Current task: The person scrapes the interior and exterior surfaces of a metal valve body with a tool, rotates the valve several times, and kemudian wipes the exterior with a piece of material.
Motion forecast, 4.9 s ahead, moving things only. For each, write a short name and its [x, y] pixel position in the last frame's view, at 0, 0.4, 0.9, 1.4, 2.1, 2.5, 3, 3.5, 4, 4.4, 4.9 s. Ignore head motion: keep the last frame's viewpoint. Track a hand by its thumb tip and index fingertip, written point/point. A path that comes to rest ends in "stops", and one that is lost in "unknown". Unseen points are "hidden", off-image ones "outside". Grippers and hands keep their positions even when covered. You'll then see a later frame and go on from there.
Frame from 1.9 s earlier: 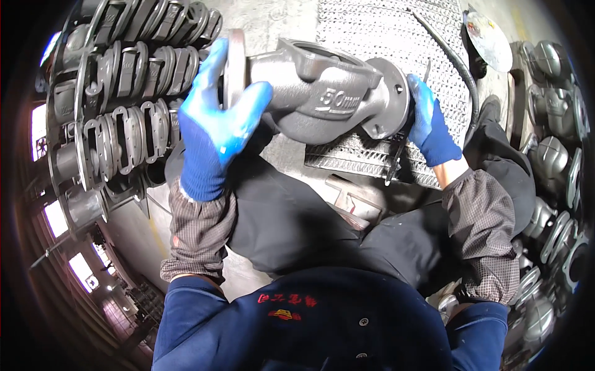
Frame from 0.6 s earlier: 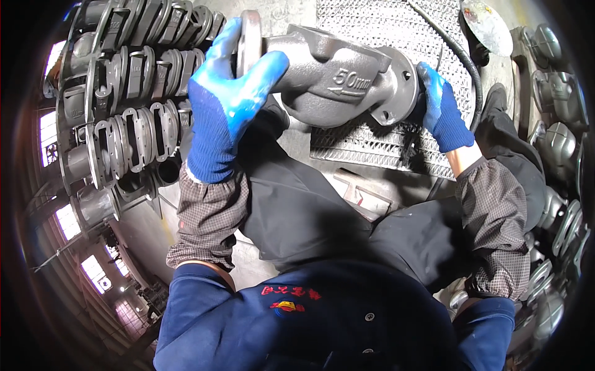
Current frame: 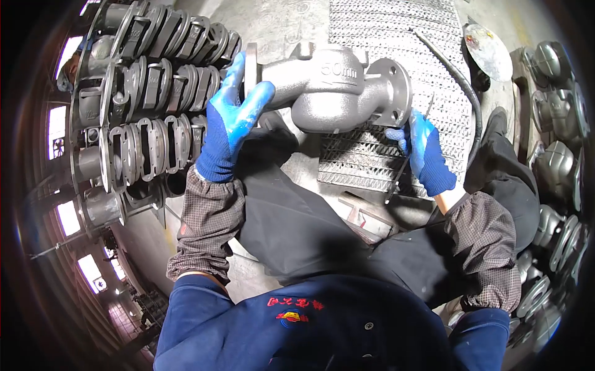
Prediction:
grey cast metal valve body: [327, 89] [317, 108] [323, 130] [337, 132] [334, 134] [334, 134] [334, 134] [335, 134] [341, 139] [367, 131] [381, 120]
long thin metal scraper: [414, 148] [406, 168] [440, 206] [424, 171] [398, 130] [410, 145] [404, 138] [415, 135] [451, 185] [436, 184] [431, 164]
left hand: [268, 84]/[247, 54] [253, 97]/[246, 72] [261, 105]/[260, 78] [270, 108]/[271, 85] [273, 108]/[270, 86] [272, 107]/[270, 83] [273, 107]/[272, 83] [273, 107]/[270, 81] [288, 108]/[281, 83] [307, 112]/[306, 83] [327, 142]/[314, 71]
right hand: [413, 108]/[396, 113] [406, 129]/[392, 142] [431, 164]/[409, 173] [424, 169]/[416, 152] [409, 140]/[389, 118] [410, 143]/[382, 113] [411, 138]/[385, 117] [411, 135]/[388, 114] [457, 147]/[450, 135] [434, 155]/[430, 149] [437, 151]/[433, 141]

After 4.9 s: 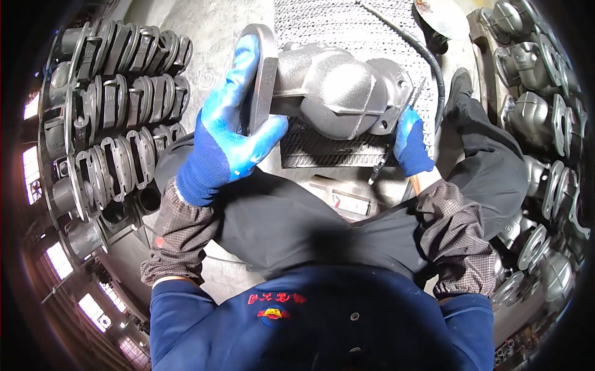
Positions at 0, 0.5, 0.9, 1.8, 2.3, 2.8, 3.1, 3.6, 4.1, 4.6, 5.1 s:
grey cast metal valve body: [337, 91] [313, 108] [312, 95] [302, 98] stops
long thin metal scraper: [400, 132] [398, 150] [399, 137] [394, 134] [375, 131] [370, 141] [367, 132] [376, 134] [385, 131] [386, 130] [379, 137]
left hand: [278, 118]/[254, 47] [245, 108]/[222, 68] [237, 81]/[233, 54] [231, 83]/[235, 62] [235, 83]/[229, 57] [238, 88]/[225, 59] [238, 89]/[225, 59] [237, 90]/[227, 60] [239, 90]/[233, 63] [236, 94]/[232, 63] [236, 92]/[237, 68]
right hand: [403, 118]/[398, 108] [394, 118]/[385, 113] [399, 103]/[385, 108] [381, 117]/[374, 114] [372, 134]/[357, 107] [364, 135]/[349, 107] [359, 134]/[349, 109] [374, 134]/[348, 105] [382, 123]/[348, 101] [383, 126]/[346, 102] [373, 135]/[347, 105]

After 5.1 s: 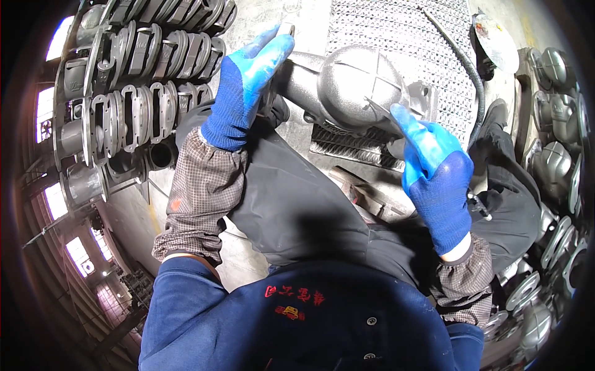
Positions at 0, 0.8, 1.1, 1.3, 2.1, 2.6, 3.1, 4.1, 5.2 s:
grey cast metal valve body: [357, 90] [363, 94] [385, 94] [399, 88] [400, 74] [410, 82] [441, 116] [437, 96] [378, 87]
long thin metal scraper: [426, 148] [465, 159] [444, 168] [456, 157] [480, 139] [491, 123] [498, 116] [502, 122] [448, 137]
left hand: [289, 64]/[297, 39] [278, 62]/[290, 31] [331, 67]/[333, 19] [363, 101]/[353, 15] [372, 38]/outside [384, 46]/outside [423, 108]/[462, 65] [456, 61]/[439, 44] [293, 53]/[297, 16]
right hand: [419, 144]/[404, 109] [471, 129]/[470, 116] [457, 125]/[446, 127] [463, 117]/[452, 119] [470, 85]/[462, 96] [491, 81]/[486, 73] [501, 66]/[463, 74] [515, 91]/[505, 60] [440, 109]/[442, 95]

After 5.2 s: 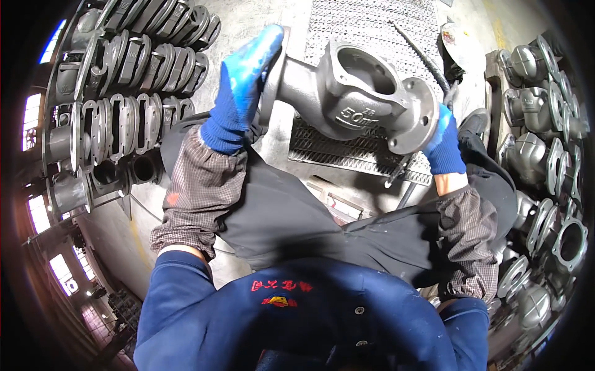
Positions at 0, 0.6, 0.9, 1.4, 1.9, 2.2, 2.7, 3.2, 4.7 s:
grey cast metal valve body: [353, 95] [341, 97] [333, 91] [316, 82] [353, 67] [344, 53] [321, 81] [325, 78] [326, 77]
long thin metal scraper: [423, 139] [401, 147] [400, 142] [402, 138] [410, 131] [397, 123] [409, 143] [407, 147] [408, 161]
left hand: [276, 65]/[281, 32] [297, 61]/[285, 21] [296, 59]/[282, 15] [251, 58]/[262, 41] [313, 24]/outside [283, 24]/[284, 4] [245, 46]/[253, 22] [268, 57]/[269, 15] [259, 43]/[268, 18]
right hand: [414, 114]/[415, 100] [389, 111]/[391, 96] [395, 106]/[397, 91] [409, 101]/[390, 106] [418, 99]/[410, 96] [407, 91]/[389, 89] [405, 102]/[393, 120] [407, 115]/[399, 121] [417, 121]/[401, 124]

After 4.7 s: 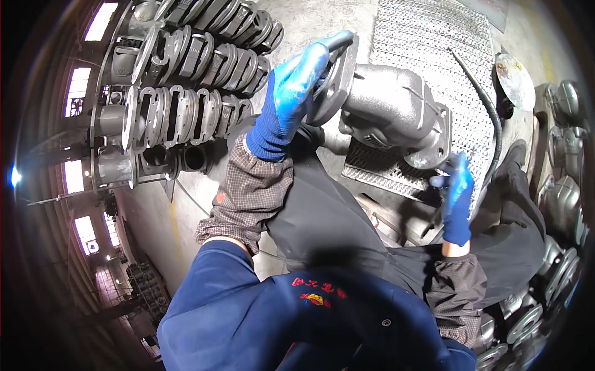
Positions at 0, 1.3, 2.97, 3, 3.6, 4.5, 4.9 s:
grey cast metal valve body: [386, 107] [385, 83] [386, 93] [385, 94] [391, 98] [434, 138] [434, 140]
long thin metal scraper: [448, 190] [417, 97] [449, 155] [449, 156] [449, 186] [514, 204] [529, 132]
left hand: [328, 66]/[336, 43] [354, 46]/[346, 25] [322, 56]/[325, 44] [321, 56]/[324, 44] [349, 57]/[343, 39] [408, 80]/[403, 70] [398, 89]/[401, 77]
right hand: [460, 153]/[446, 154] [421, 67]/[392, 64] [464, 109]/[448, 116] [463, 113]/[447, 120] [465, 142]/[451, 153] [522, 182]/[511, 173] [525, 134]/[525, 121]

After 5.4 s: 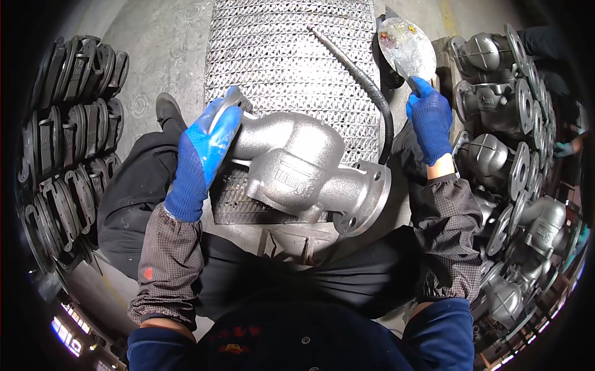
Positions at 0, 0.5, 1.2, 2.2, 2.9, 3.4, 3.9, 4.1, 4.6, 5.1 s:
grey cast metal valve body: [297, 165] [300, 163] [302, 159] [301, 161] [301, 158] [300, 160] [300, 162] [297, 163] [292, 173] [281, 137]
long thin metal scraper: [417, 93] [419, 95] [412, 168] [368, 213] [366, 213] [366, 213] [368, 214] [380, 216] [423, 99] [405, 92]
left hand: [235, 113]/[241, 94] [241, 111]/[242, 95] [246, 113]/[253, 89] [248, 107]/[257, 98] [245, 111]/[248, 102] [246, 113]/[249, 102] [244, 115]/[252, 93] [239, 121]/[251, 95] [217, 141]/[216, 113] [202, 147]/[205, 122]
right hand: [416, 92]/[414, 81] [416, 92]/[414, 80] [409, 177]/[400, 144] [371, 211]/[347, 186] [370, 211]/[344, 186] [373, 213]/[343, 188] [377, 216]/[346, 190] [376, 219]/[359, 190] [420, 111]/[420, 93] [405, 99]/[404, 80]

